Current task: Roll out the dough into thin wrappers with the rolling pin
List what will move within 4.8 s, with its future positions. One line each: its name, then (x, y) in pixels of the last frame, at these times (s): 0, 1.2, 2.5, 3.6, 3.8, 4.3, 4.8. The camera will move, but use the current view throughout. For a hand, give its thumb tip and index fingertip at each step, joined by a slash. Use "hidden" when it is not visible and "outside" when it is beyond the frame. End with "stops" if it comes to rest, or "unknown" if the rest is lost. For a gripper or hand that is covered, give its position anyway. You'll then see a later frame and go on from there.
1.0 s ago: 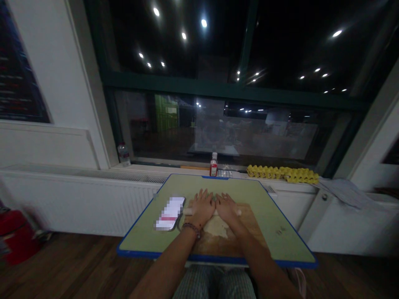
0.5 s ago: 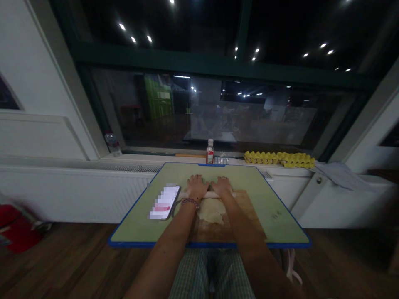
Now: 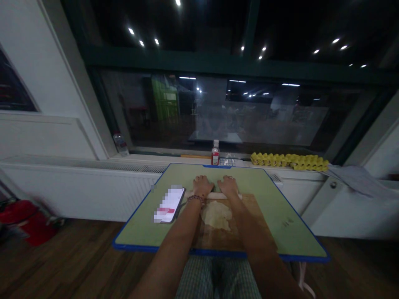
pale wooden rolling pin: (215, 196) (215, 203) (217, 206) (230, 200) (229, 199) (228, 199) (226, 202)
left hand: (212, 184)/(206, 180) (213, 194)/(213, 189) (208, 206)/(210, 203) (222, 221)/(214, 205) (226, 232)/(225, 206) (226, 226)/(226, 208) (218, 215)/(212, 199)
right hand: (220, 181)/(224, 179) (219, 196)/(217, 193) (228, 203)/(226, 200) (229, 200)/(233, 196) (229, 200)/(233, 195) (228, 200)/(232, 196) (225, 203)/(229, 198)

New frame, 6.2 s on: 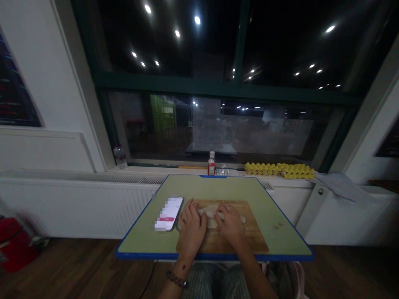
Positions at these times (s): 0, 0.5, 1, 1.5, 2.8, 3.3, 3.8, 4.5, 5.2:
left hand: (201, 214)/(199, 206) (207, 201)/(206, 195) (207, 206)/(209, 196) (206, 211)/(211, 197) (202, 196)/(199, 188) (204, 197)/(200, 190) (206, 198)/(201, 195) (204, 191)/(201, 188) (203, 193)/(199, 191)
right hand: (216, 213)/(217, 212) (219, 212)/(215, 206) (214, 203)/(212, 196) (217, 209)/(214, 201) (217, 198)/(217, 194) unknown

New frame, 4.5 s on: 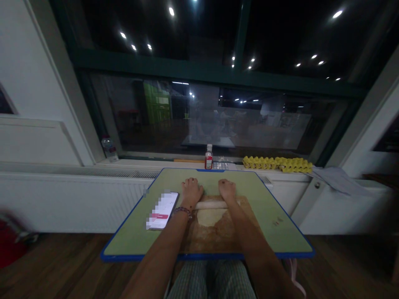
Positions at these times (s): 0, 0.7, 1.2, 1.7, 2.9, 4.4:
left hand: (200, 186)/(197, 183) (200, 189)/(196, 186) (202, 195)/(195, 193) (202, 191)/(200, 192) stops
right hand: (222, 181)/(220, 183) (224, 182)/(222, 183) (219, 191)/(222, 190) (221, 187)/(220, 189) stops

